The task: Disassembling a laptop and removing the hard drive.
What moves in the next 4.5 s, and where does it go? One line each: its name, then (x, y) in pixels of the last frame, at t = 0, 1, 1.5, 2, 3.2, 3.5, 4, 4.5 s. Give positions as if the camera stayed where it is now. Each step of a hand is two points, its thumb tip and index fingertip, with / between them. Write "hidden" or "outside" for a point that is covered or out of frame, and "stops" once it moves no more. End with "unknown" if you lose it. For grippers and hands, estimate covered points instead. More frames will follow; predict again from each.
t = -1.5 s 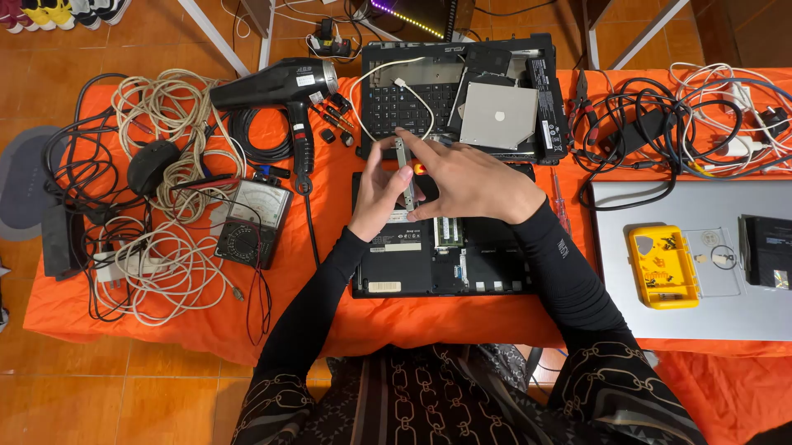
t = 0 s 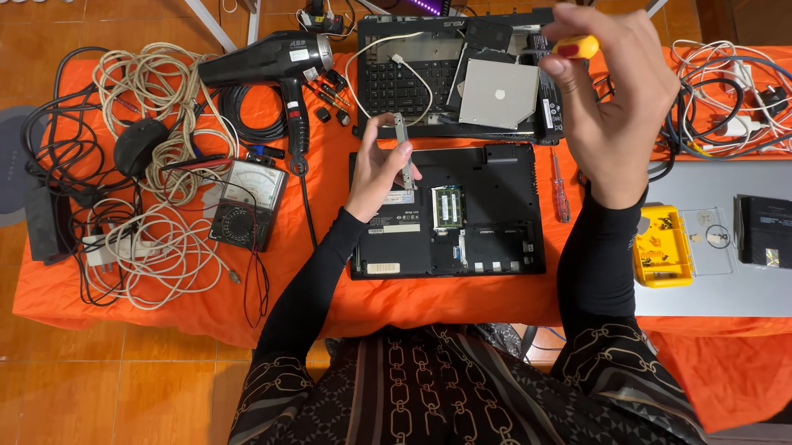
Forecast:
silver hard drive in metal caddy: (403, 151) (406, 150) (404, 159) (420, 144) (424, 132) stops
yellow and red screwdriver: (567, 49) (589, 48) (612, 62) hidden (785, 263) (779, 262) stops
left hand: (408, 146)/(398, 119) (411, 148)/(398, 117) (412, 158)/(396, 124) (428, 143)/(412, 109) (427, 128)/(410, 101) stops
right hand: (549, 63)/(564, 23) (580, 62)/(601, 24) (589, 70)/(627, 49) (715, 155)/(714, 174) outside outside outside outside

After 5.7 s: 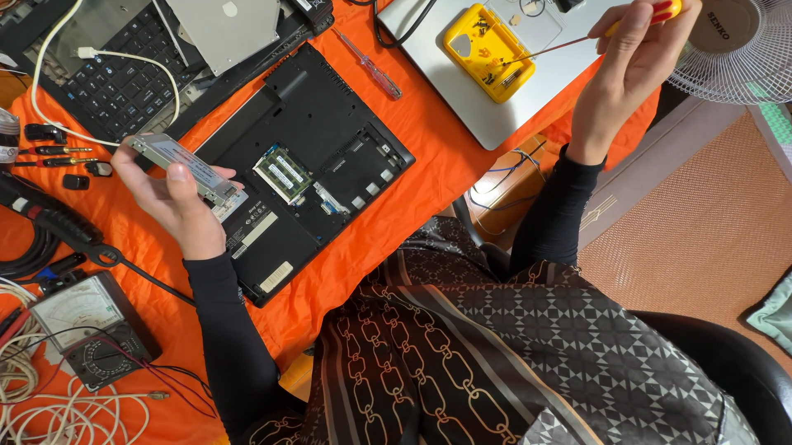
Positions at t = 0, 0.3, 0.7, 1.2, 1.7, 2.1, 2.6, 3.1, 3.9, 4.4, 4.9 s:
yellow and red screwdriver: (604, 33) (601, 33) (591, 34) (594, 29) (592, 29) (595, 28) (599, 21) (596, 28) (597, 30) (593, 27) (589, 25)
left hand: (177, 166)/(141, 141) (177, 167)/(143, 142) (178, 168)/(144, 142) (179, 168)/(144, 142) (178, 168)/(143, 143) (178, 169)/(146, 144) (195, 167)/(159, 146) stops
right hand: (639, 9)/outside (640, 8)/outside (623, 13)/outside (624, 5)/outside (623, 5)/outside (628, 4)/outside outside (622, 1)/outside (626, 5)/outside (621, 2)/outside (616, 0)/outside

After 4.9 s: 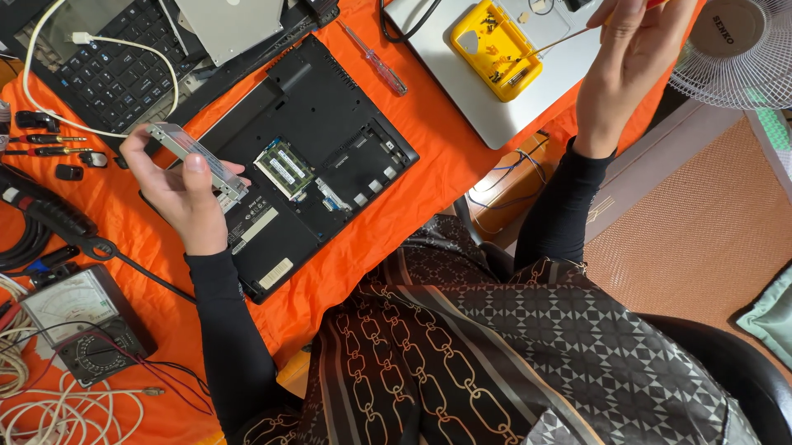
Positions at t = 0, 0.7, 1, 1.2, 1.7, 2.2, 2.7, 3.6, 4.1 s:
silver hard drive in metal caddy: (198, 161) (197, 161) (196, 160) (197, 160) (197, 161) (198, 160) (196, 160) (359, 150) (374, 156)
yellow and red screwdriver: (603, 21) (600, 21) (601, 20) (601, 21) (598, 25) (596, 29) (596, 27) (579, 27) hidden
left hand: (194, 154)/(157, 131) (195, 157)/(157, 133) (195, 160)/(154, 131) (196, 158)/(156, 131) (192, 159)/(158, 133) (193, 161)/(156, 131) (193, 154)/(157, 130) (363, 145)/(340, 120) (377, 155)/(351, 127)
right hand: outside outside outside (626, 2)/outside (623, 3)/outside (621, 8)/outside (620, 10)/outside (628, 15)/outside (591, 31)/(590, 39)

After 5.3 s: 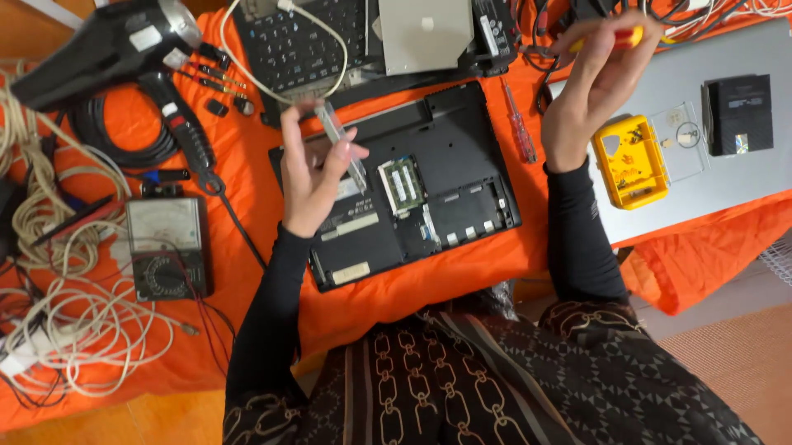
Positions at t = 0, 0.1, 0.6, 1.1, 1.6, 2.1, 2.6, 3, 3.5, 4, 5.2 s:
silver hard drive in metal caddy: (340, 147) (340, 143) (325, 139) (323, 132) (322, 130) (323, 131) (325, 132) (324, 131) (326, 133) (326, 133) (342, 138)
yellow and red screwdriver: (582, 43) (574, 41) (553, 30) (551, 26) (545, 22) (540, 20) (536, 25) (533, 25) stops
left hand: (341, 137)/(315, 101) (343, 139)/(318, 103) (331, 139)/(300, 102) (329, 135)/(300, 99) (329, 132)/(300, 99) (329, 132)/(300, 102) (331, 133)/(304, 102) (332, 132)/(303, 101) (333, 134)/(305, 102) (334, 134)/(304, 102) (356, 143)/(328, 111)
right hand: (601, 31)/(602, 21) (599, 31)/(599, 23) (585, 12)/(581, 13) (587, 7)/(578, 11) (578, 1)/(570, 5) outside/(567, 5) (564, 8)/(562, 14) (556, 10)/(559, 12) (550, 11)/(555, 17) stops

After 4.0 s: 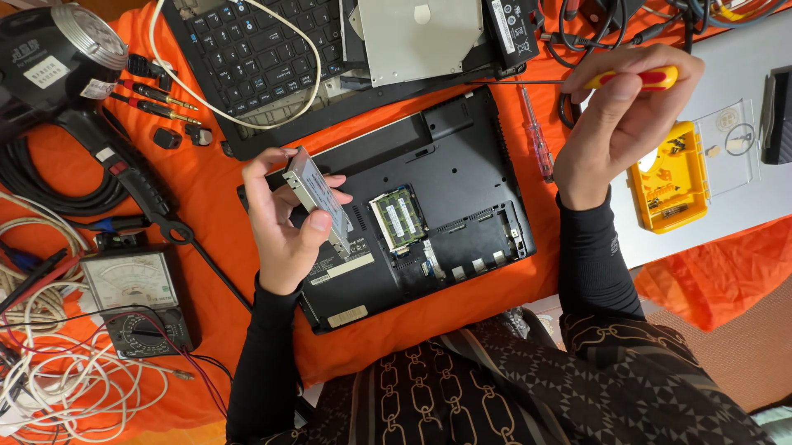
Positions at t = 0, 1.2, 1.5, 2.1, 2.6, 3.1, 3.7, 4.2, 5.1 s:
silver hard drive in metal caddy: (318, 200) (338, 206) stops
yellow and red screwdriver: (590, 82) (592, 82) (584, 81) (583, 85) (584, 86) (593, 83) (579, 78) (574, 79) (561, 85)
left hand: (329, 210)/(286, 153) (356, 217)/(318, 165) (357, 219)/(316, 164) (353, 216)/(316, 162) stops
right hand: (627, 75)/(627, 67) (629, 79)/(629, 70) (620, 78)/(628, 65) (620, 79)/(623, 72) (616, 83)/(625, 70) (635, 84)/(633, 71) (615, 70)/(614, 66) (614, 71)/(609, 68) (599, 85)/(599, 74)

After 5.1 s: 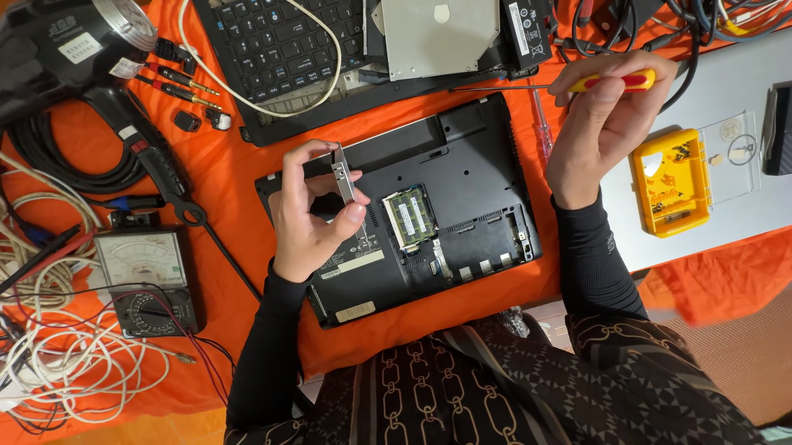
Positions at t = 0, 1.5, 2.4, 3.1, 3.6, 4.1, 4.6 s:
silver hard drive in metal caddy: (348, 189) (341, 184) (355, 208) (361, 208) (355, 205) (351, 203) (348, 202)
yellow and red screwdriver: (573, 85) (604, 276) (464, 291) (448, 299) (380, 378) (358, 417) outside
left hand: (363, 199)/(329, 148) (347, 193)/(301, 134) (359, 216)/(327, 155) (365, 217)/(335, 155) (360, 216)/(328, 147) (353, 218)/(321, 143) (351, 214)/(321, 141)
right hand: (611, 86)/(611, 77) (753, 326)/(720, 235) (495, 331)/(512, 239) (468, 336)/(491, 248) (370, 384)/(385, 355) (348, 391)/outside (404, 419)/outside

